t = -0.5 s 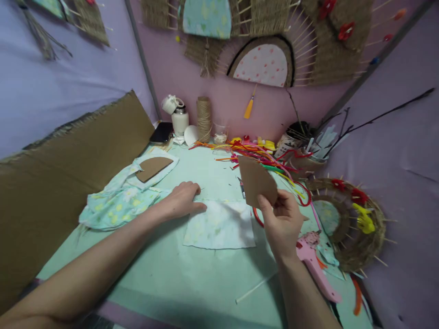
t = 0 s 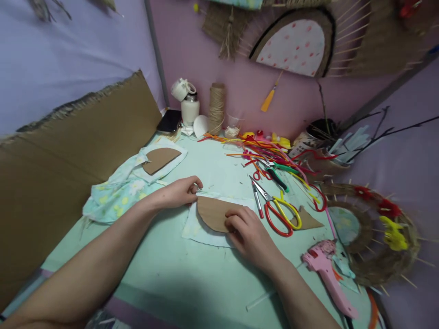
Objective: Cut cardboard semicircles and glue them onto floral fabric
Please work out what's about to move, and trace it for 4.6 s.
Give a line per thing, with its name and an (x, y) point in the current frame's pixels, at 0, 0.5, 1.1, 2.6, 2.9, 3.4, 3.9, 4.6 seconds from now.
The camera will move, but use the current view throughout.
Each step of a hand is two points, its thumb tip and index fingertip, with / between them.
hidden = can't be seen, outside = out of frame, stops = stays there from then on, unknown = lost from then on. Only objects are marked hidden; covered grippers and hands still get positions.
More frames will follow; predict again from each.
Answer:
brown cardboard semicircle: (219, 215) (227, 219) (225, 216) (212, 180) (214, 184) (228, 198) (223, 215) (223, 217)
left hand: (196, 199)/(202, 191) (197, 198)/(202, 192) (193, 192)/(199, 187) (202, 173)/(225, 183) (203, 179)/(227, 183) (232, 219)/(243, 197) (205, 196)/(211, 181) (205, 194)/(213, 179)
right hand: (233, 229)/(226, 229) (243, 207)/(239, 202) (241, 211)/(237, 199) (247, 207)/(244, 200) (244, 208)/(244, 198) (229, 226)/(240, 193) (237, 232)/(237, 197) (240, 235)/(232, 199)

